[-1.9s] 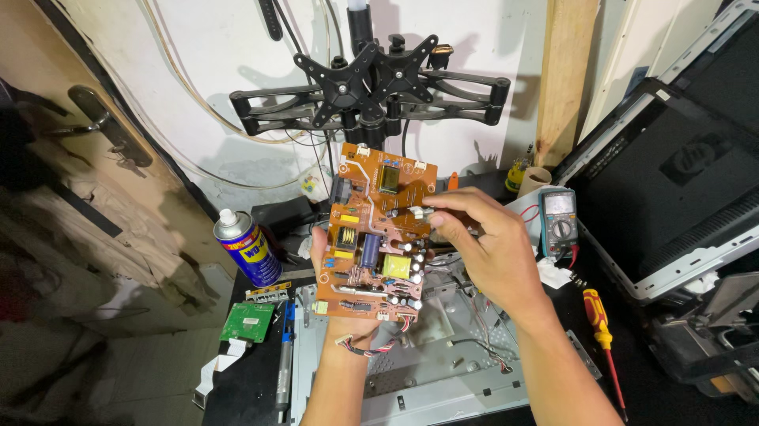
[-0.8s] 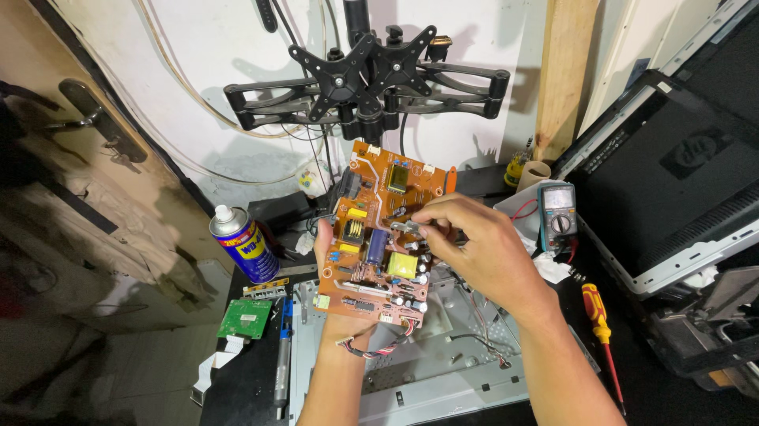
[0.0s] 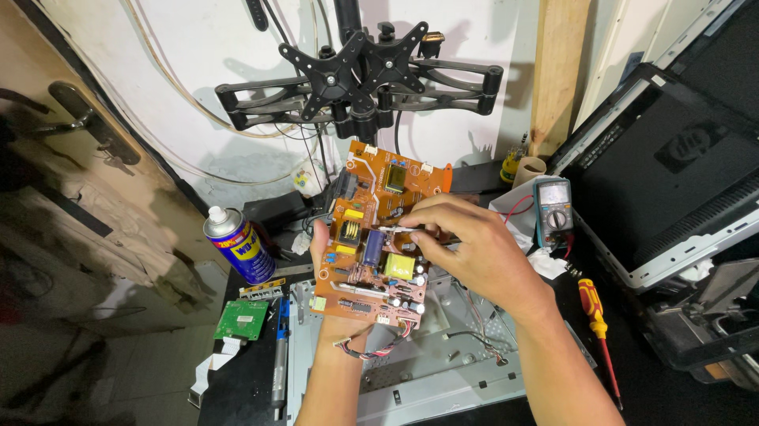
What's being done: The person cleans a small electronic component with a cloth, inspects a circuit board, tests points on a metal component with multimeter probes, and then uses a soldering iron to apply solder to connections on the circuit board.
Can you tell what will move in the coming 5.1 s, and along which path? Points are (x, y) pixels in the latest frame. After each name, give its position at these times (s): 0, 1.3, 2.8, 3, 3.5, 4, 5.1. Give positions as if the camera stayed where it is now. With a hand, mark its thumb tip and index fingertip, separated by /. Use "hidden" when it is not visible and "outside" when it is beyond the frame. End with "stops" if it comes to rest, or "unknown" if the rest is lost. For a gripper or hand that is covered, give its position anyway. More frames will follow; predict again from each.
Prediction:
small metal heatsink component: (396, 230) (430, 192) (404, 218) (401, 219) (400, 217) (400, 218) (394, 225)
left hand: (314, 226)/(373, 206) (309, 218)/(388, 195) (318, 226)/(372, 211) (318, 223)/(371, 214) (318, 225)/(371, 207) (320, 225)/(370, 213) (318, 227)/(375, 203)
right hand: (420, 240)/(409, 221) (441, 207)/(436, 185) (415, 233)/(413, 212) (415, 233)/(414, 215) (416, 233)/(415, 214) (415, 235)/(413, 217) (416, 247)/(406, 229)

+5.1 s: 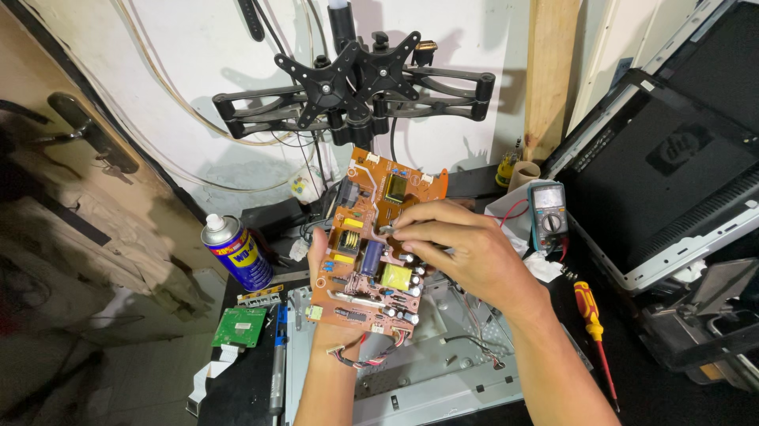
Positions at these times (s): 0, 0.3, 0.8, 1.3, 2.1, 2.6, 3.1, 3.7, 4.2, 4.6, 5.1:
orange and green power circuit board: (377, 243) (376, 243) (377, 246) (378, 246) (379, 248) (379, 249) (377, 245) (379, 233) (394, 223) (390, 216) (383, 218)
small metal heatsink component: (389, 230) (388, 230) (390, 235) (391, 234) (392, 241) (392, 243) (391, 238) (390, 235) (407, 213) (399, 223) (394, 225)
left hand: (314, 232)/(371, 208) (314, 227)/(376, 202) (315, 228)/(376, 204) (318, 236)/(377, 211) (315, 227)/(393, 209) (317, 229)/(395, 208) (315, 239)/(388, 212) (315, 242)/(364, 223) (335, 224)/(353, 208) (379, 229)/(369, 219) (378, 230)/(361, 226)
right hand: (411, 252)/(401, 234) (414, 253)/(398, 234) (416, 254)/(407, 241) (413, 248)/(404, 234) (409, 246)/(424, 171) (408, 248)/(423, 175) (408, 243)/(433, 164) (407, 237)/(412, 171) (436, 205)/(444, 156) (420, 219)/(439, 155) (414, 220)/(436, 153)

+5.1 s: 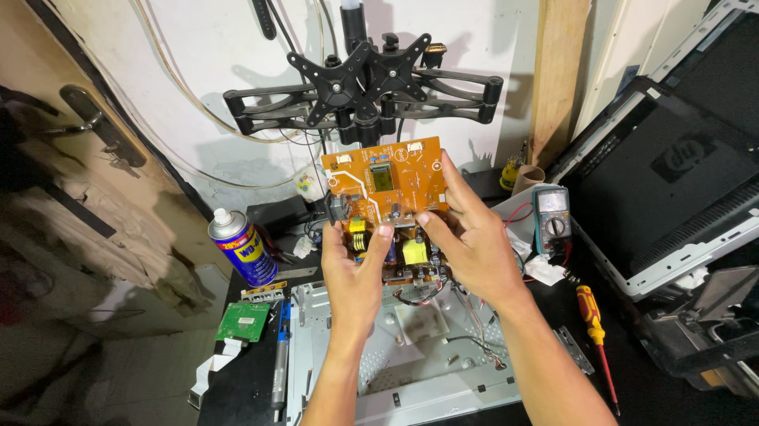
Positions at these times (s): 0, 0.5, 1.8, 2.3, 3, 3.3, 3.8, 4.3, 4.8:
orange and green power circuit board: (391, 215) (397, 223) (394, 218) (418, 212) (403, 205) (392, 202) (399, 201) (414, 221) (415, 295)
small metal heatsink component: (402, 222) (409, 227) (410, 222) (428, 206) hidden hidden hidden hidden hidden
left hand: (387, 227)/(369, 223) (390, 232)/(380, 223) (389, 229)/(368, 217) (409, 234)/(341, 204) (409, 252)/(382, 208) (344, 239)/(363, 205) (340, 247)/(365, 204) (366, 237)/(366, 218) (384, 301)/(379, 313)
right hand: (423, 218)/(446, 152) (427, 221)/(444, 157) (431, 216)/(445, 154) (457, 196)/(459, 163) (426, 210)/(423, 180) (453, 193)/(458, 168) (452, 196)/(460, 159) (461, 209)/(460, 187) (446, 282)/(448, 262)

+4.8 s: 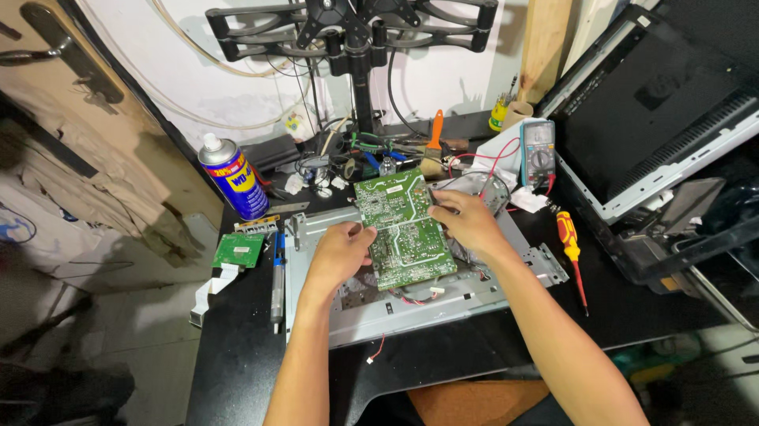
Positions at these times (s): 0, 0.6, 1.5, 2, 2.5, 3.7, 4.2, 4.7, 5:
white-handled soldering iron: hidden hidden hidden (353, 211) (379, 180) (518, 163) (483, 168) (463, 163) (446, 145)
red and blue solder wire spool: hidden hidden hidden hidden hidden (385, 253) (347, 239) (304, 223) (303, 209)
left hand: (373, 227)/(368, 240) (368, 221)/(366, 237) (371, 244)/(376, 234) (357, 284)/(362, 276) (310, 254)/(319, 248) (385, 267)/(379, 231) (355, 260)/(348, 236) (308, 234)/(313, 220) (320, 210)/(316, 200)
right hand: (431, 211)/(432, 194) (426, 214)/(429, 212) (381, 192)/(389, 188) (342, 209)/(344, 198) (372, 188)/(376, 175) (518, 165)/(521, 157) (491, 163)/(480, 167) (474, 153)/(465, 158) (438, 150)/(454, 139)

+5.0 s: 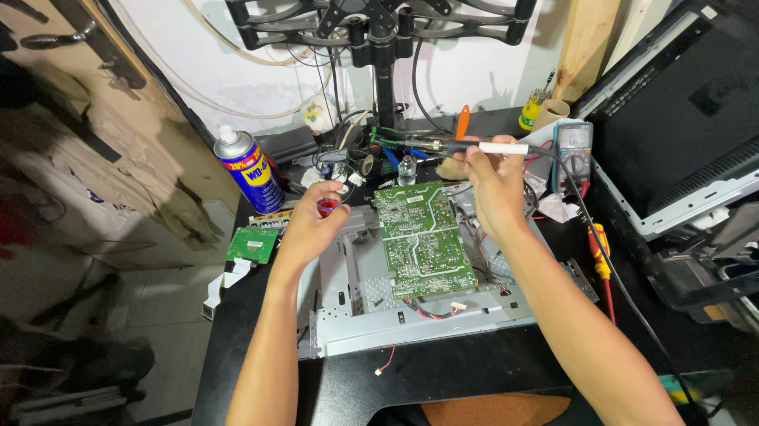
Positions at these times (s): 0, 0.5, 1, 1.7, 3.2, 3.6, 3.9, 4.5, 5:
white-handled soldering iron: (484, 147) (474, 160) (458, 176) stops
red and blue solder wire spool: (328, 206) (335, 214) (350, 224) (355, 225) (358, 225) (354, 223) (355, 224) (361, 225) (363, 226)
left hand: (346, 209)/(342, 197) (350, 217)/(360, 213) (367, 233)/(370, 205) (372, 234)/(373, 206) (373, 234)/(375, 207) (370, 231)/(372, 204) (371, 233)/(373, 206) (376, 233)/(378, 207) (378, 233)/(380, 209)
right hand: (475, 151)/(493, 140) (467, 164)/(495, 131) (458, 174)/(486, 137) (452, 177)/(480, 140) stops

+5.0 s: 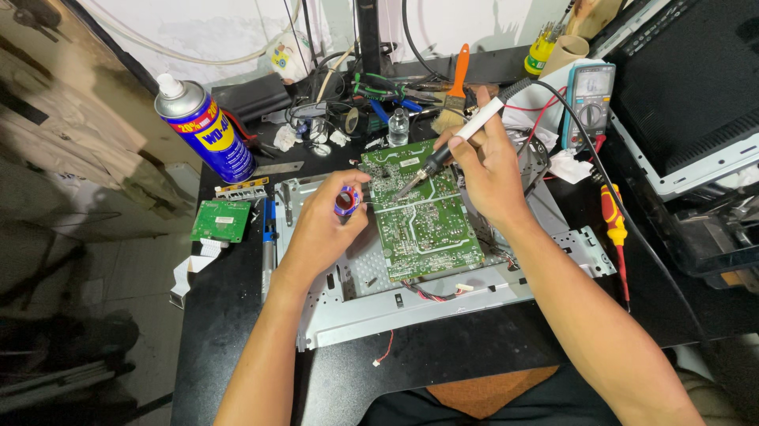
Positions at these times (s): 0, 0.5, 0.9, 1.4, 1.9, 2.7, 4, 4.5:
white-handled soldering iron: (458, 138) (460, 137) (461, 137) (461, 137) (498, 124) (498, 134) (488, 138) (488, 137)
red and blue solder wire spool: (345, 201) (337, 197) (338, 205) (341, 203) (322, 195) (371, 179) (377, 185) (377, 186)
left hand: (364, 209)/(364, 179) (357, 204)/(357, 173) (356, 203)/(352, 195) (361, 204)/(355, 193) (335, 200)/(336, 184) (386, 182)/(390, 177) (393, 190)/(399, 186) (393, 192)/(399, 186)
right hand: (453, 138)/(483, 88) (457, 136)/(487, 87) (458, 138)/(488, 90) (456, 137)/(483, 88) (497, 124)/(528, 77) (495, 132)/(525, 89) (488, 133)/(518, 91) (487, 135)/(518, 92)

